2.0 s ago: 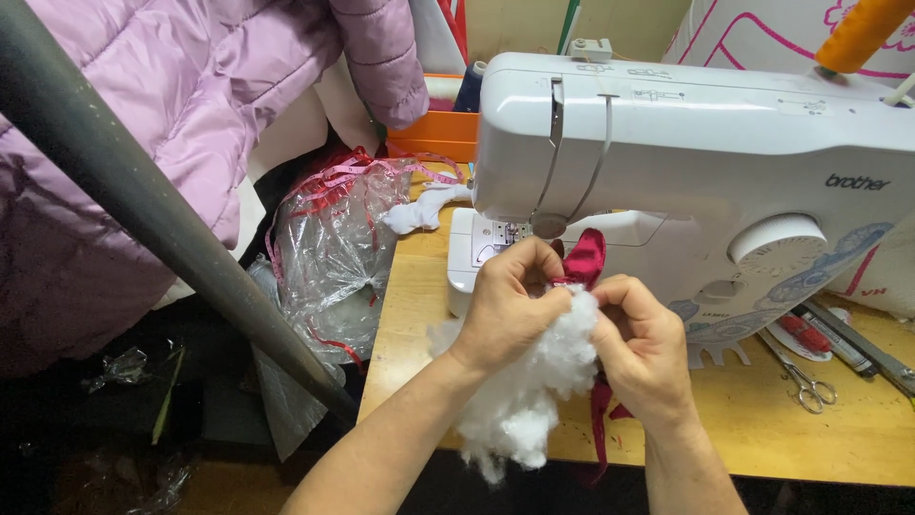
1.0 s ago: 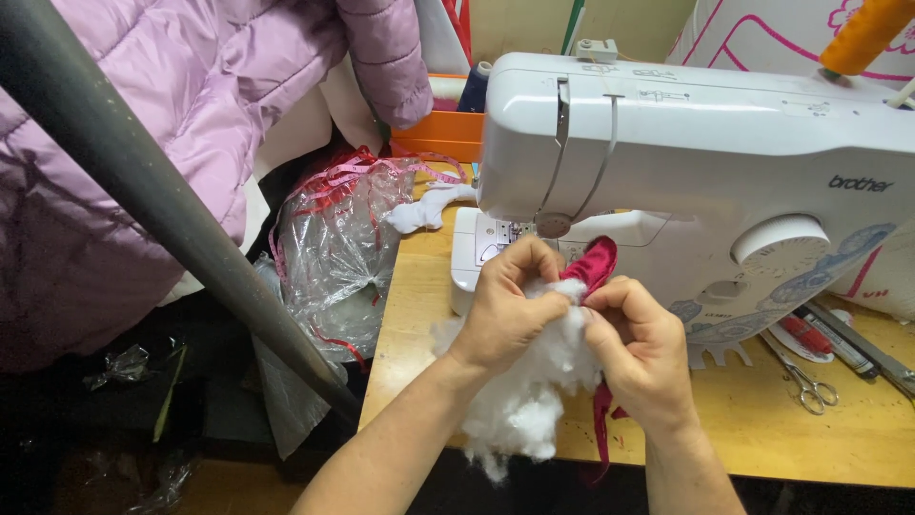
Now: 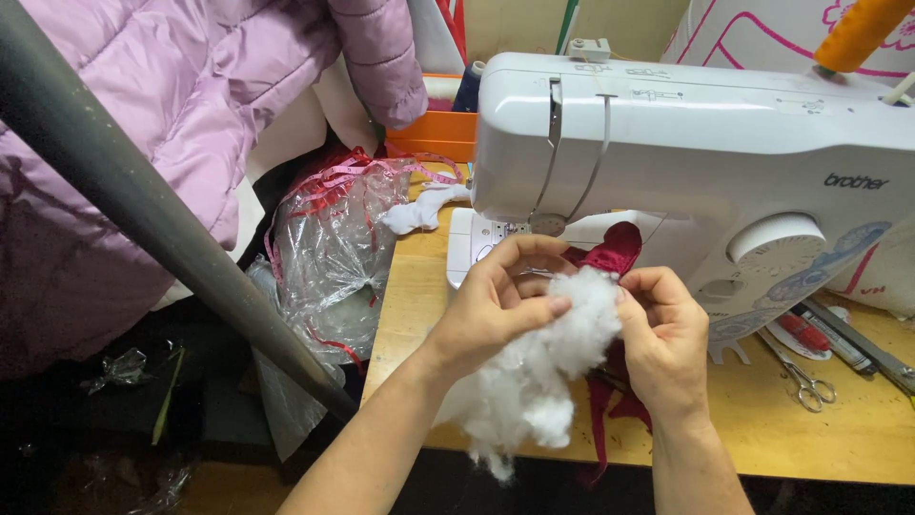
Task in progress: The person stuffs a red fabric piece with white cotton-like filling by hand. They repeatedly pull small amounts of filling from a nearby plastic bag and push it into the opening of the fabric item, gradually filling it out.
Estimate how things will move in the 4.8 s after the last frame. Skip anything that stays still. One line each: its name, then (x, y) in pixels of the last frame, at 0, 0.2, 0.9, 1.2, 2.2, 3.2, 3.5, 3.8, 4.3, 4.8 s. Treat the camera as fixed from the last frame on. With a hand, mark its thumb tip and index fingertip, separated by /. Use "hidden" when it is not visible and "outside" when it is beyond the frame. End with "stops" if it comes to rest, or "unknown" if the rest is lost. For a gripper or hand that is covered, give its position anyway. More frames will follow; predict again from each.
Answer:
red velvet fabric piece: (610, 255) (600, 259) (586, 261) (588, 263) (605, 256) (587, 258) (588, 266) (577, 263) (586, 256) (592, 264)
large clump of white filling: (535, 363) (536, 371) (524, 380) (523, 377) (517, 397) (518, 405) (521, 384) (522, 382) (520, 395) (518, 387)
left hand: (568, 311)/(562, 243) (570, 308)/(575, 260) (555, 286)/(560, 279) (569, 310)/(574, 274) (560, 336)/(597, 285) (578, 329)/(594, 300) (563, 306)/(554, 301) (555, 294)/(549, 283) (549, 324)/(561, 292) (567, 298)/(576, 292)
right hand: (620, 291)/(614, 292) (600, 301)/(596, 300) (584, 308)/(582, 309) (581, 312)/(579, 313) (601, 298)/(602, 303) (599, 313)/(587, 306) (579, 318)/(573, 316) (577, 312)/(578, 314) (583, 297)/(584, 303) (584, 306)/(587, 311)

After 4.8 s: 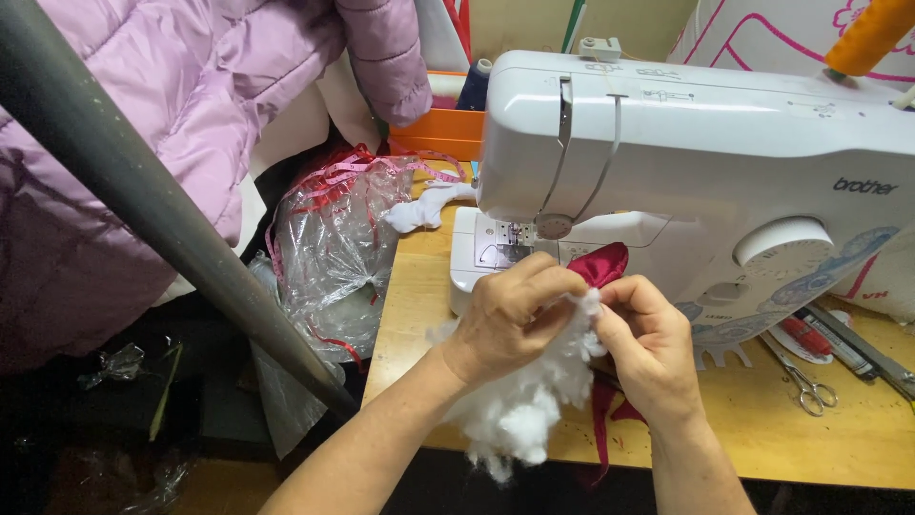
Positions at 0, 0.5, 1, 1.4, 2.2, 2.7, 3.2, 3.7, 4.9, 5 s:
red velvet fabric piece: (599, 266) (596, 269) (604, 268) (606, 262) (607, 282) (616, 292) (608, 297) (612, 296) (604, 284) (613, 285)
large clump of white filling: (523, 389) (519, 391) (523, 382) (520, 404) (534, 399) (550, 401) (553, 408) stops
left hand: (574, 300)/(583, 294) (569, 302)/(582, 294) (577, 290)/(548, 290) (553, 347)/(603, 283) (568, 336)/(595, 310) (582, 348)/(617, 314) (576, 334)/(592, 334) (586, 330)/(599, 328) (579, 318)/(574, 302) (582, 323)/(580, 301)
right hand: (590, 308)/(593, 313) (580, 310)/(576, 311) (582, 308)/(580, 314) (599, 304)/(598, 305) (600, 320)/(599, 319) (608, 330)/(606, 328) (602, 339)/(598, 342) (607, 335)/(606, 337) (610, 333)/(615, 337) (616, 340)/(620, 341)

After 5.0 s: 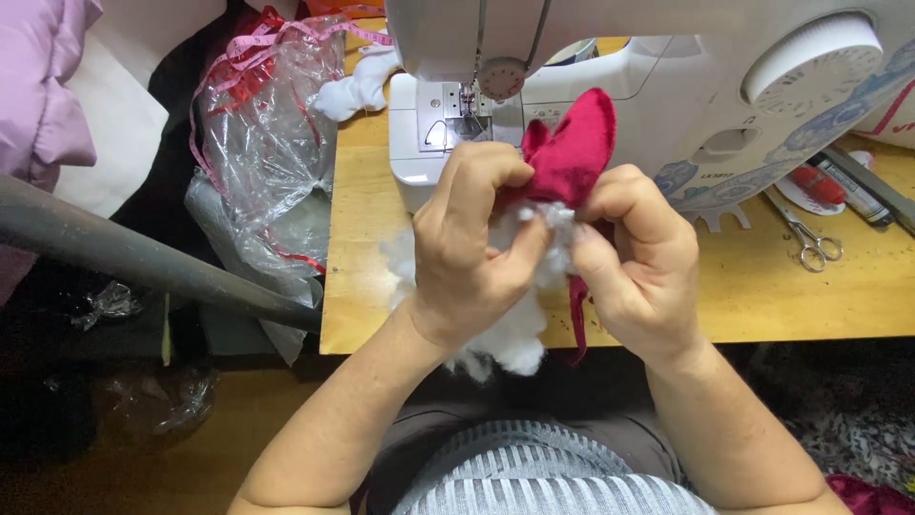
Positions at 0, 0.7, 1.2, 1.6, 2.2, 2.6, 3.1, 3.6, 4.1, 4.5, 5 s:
red velvet fabric piece: (570, 152) (669, 130) (572, 133) (560, 157) (581, 141) (556, 151) (565, 153) (566, 148) (570, 139) (550, 168) (555, 148)
large clump of white filling: (503, 322) (494, 327) (506, 287) (503, 294) (501, 315) (498, 304) (503, 304) (489, 302) (498, 296) (493, 292) (489, 302)
left hand: (532, 209)/(524, 180) (559, 218)/(564, 195) (558, 191)/(537, 126) (531, 198)/(521, 188) (564, 226)/(569, 187) (541, 189)/(545, 214) (533, 188)/(529, 187) (518, 199)/(572, 174) (552, 241)/(556, 161) (536, 216)/(523, 174) (534, 170)/(527, 180)
right hand: (578, 223)/(582, 224) (674, 229)/(697, 223) (571, 191)/(571, 187) (558, 214)/(555, 212) (576, 191)/(572, 190) (552, 197)/(549, 198) (549, 201)/(550, 202) (564, 198)/(562, 201) (576, 189)/(575, 188) (550, 224)/(545, 222) (557, 218)/(552, 220)

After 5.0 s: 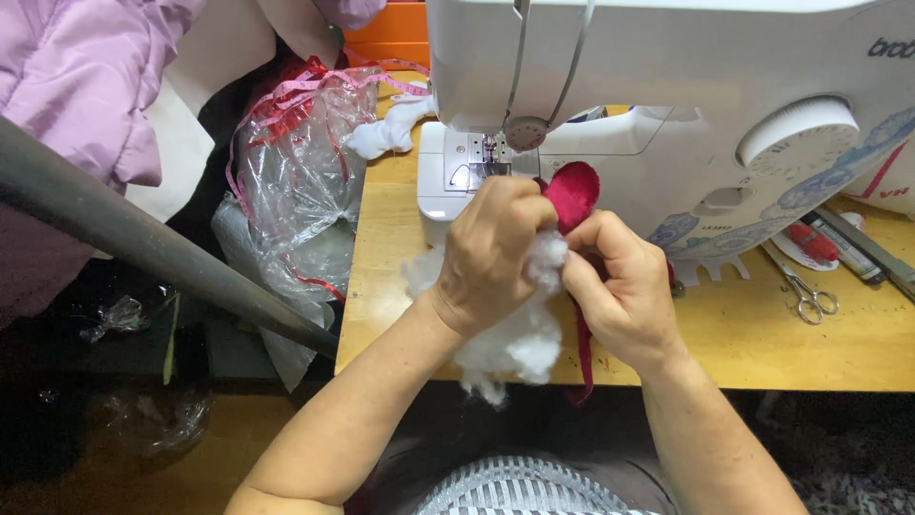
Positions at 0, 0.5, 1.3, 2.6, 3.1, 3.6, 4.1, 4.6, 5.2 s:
red velvet fabric piece: (572, 196) (580, 199) (583, 223) (567, 208) (574, 196) (610, 180) (669, 173) (745, 179) (628, 207)
large clump of white filling: (509, 329) (513, 327) (529, 336) (524, 324) (528, 311) (521, 290) (472, 273) (420, 274) (415, 267)
small tuft of white filling: hidden hidden hidden hidden hidden hidden (676, 223) (768, 243) (632, 257)
left hand: (555, 214)/(549, 222) (548, 255)/(578, 230) (544, 251)/(532, 226) (540, 235)/(549, 238) (542, 242)/(556, 233) (495, 311)/(515, 230) (461, 291)/(455, 237) (526, 258)/(537, 282) (572, 292)/(582, 264)
right hand: (570, 258)/(566, 259) (581, 248)/(579, 250) (578, 274)/(571, 274) (560, 256)/(555, 259) (576, 241)/(571, 241) (644, 219)/(643, 210) (706, 230)/(720, 215) (815, 240)/(838, 218) (670, 256)/(672, 247)

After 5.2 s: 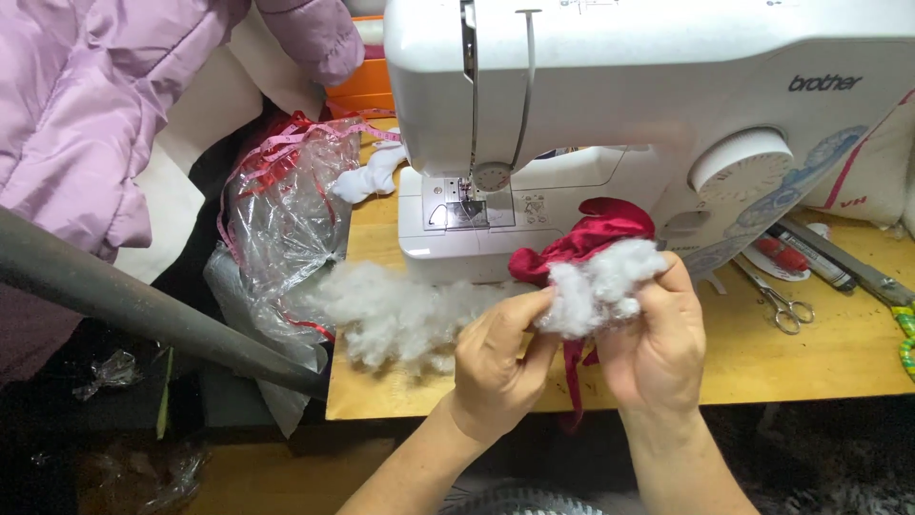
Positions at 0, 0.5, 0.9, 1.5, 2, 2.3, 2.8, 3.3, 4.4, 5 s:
red velvet fabric piece: (589, 237) (582, 244) (587, 246) (564, 254) (593, 233) (587, 240) (575, 247) (569, 248) (569, 240) (551, 265)
small tuft of white filling: (598, 285) (563, 292) (577, 285) (561, 301) (572, 280) (583, 291) (553, 290) (563, 277) (552, 269) (560, 306)
left hand: (545, 321)/(549, 295) (571, 301)/(545, 293) (555, 291)/(569, 285) (546, 296)/(547, 261) (537, 292)/(572, 272) (566, 324)/(570, 285) (549, 299)/(546, 287) (551, 289)/(565, 316) (542, 310)/(566, 280) (562, 326)/(549, 314)
right hand: (634, 281)/(635, 273) (589, 300)/(594, 304) (585, 305)/(580, 304) (571, 313)/(568, 320) (588, 285)/(588, 290) (588, 298)/(586, 302) (567, 304)/(575, 311) (573, 296)/(581, 305) (573, 287)/(579, 292) (592, 240)/(576, 238)

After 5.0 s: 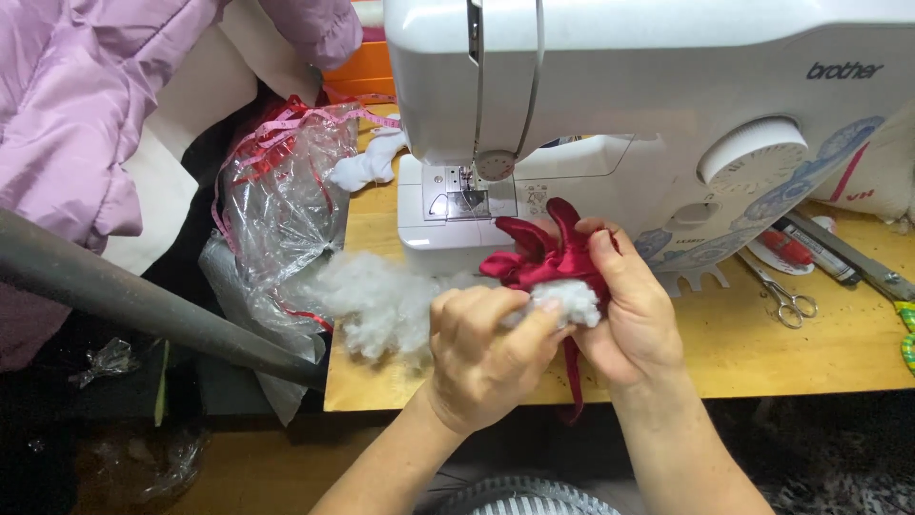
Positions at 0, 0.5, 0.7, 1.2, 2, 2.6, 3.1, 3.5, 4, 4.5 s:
red velvet fabric piece: (555, 259) (561, 244) (562, 241) (550, 253) (515, 283) (556, 314) (526, 280) (544, 309) (536, 299) (525, 280)
small tuft of white filling: (563, 302) (574, 281) (567, 281) (545, 298) (566, 271) (593, 289) (563, 290) (574, 303) (571, 288) (555, 297)
left hand: (566, 323)/(553, 311) (555, 316)/(575, 293) (515, 292)/(572, 273) (526, 312)/(528, 302) (537, 292)/(521, 283) (573, 336)/(554, 335) (533, 277)/(516, 272) (556, 312)/(545, 316) (539, 289)/(536, 298) (550, 293)/(542, 245)
right hand: (597, 235)/(580, 231) (596, 237)/(568, 229) (597, 234)/(568, 224) (571, 254)/(516, 246) (588, 274)/(559, 254) (580, 286)/(579, 276) (614, 269)/(564, 265) (562, 290)/(570, 280) (579, 282)/(574, 265) (546, 288)/(554, 283)

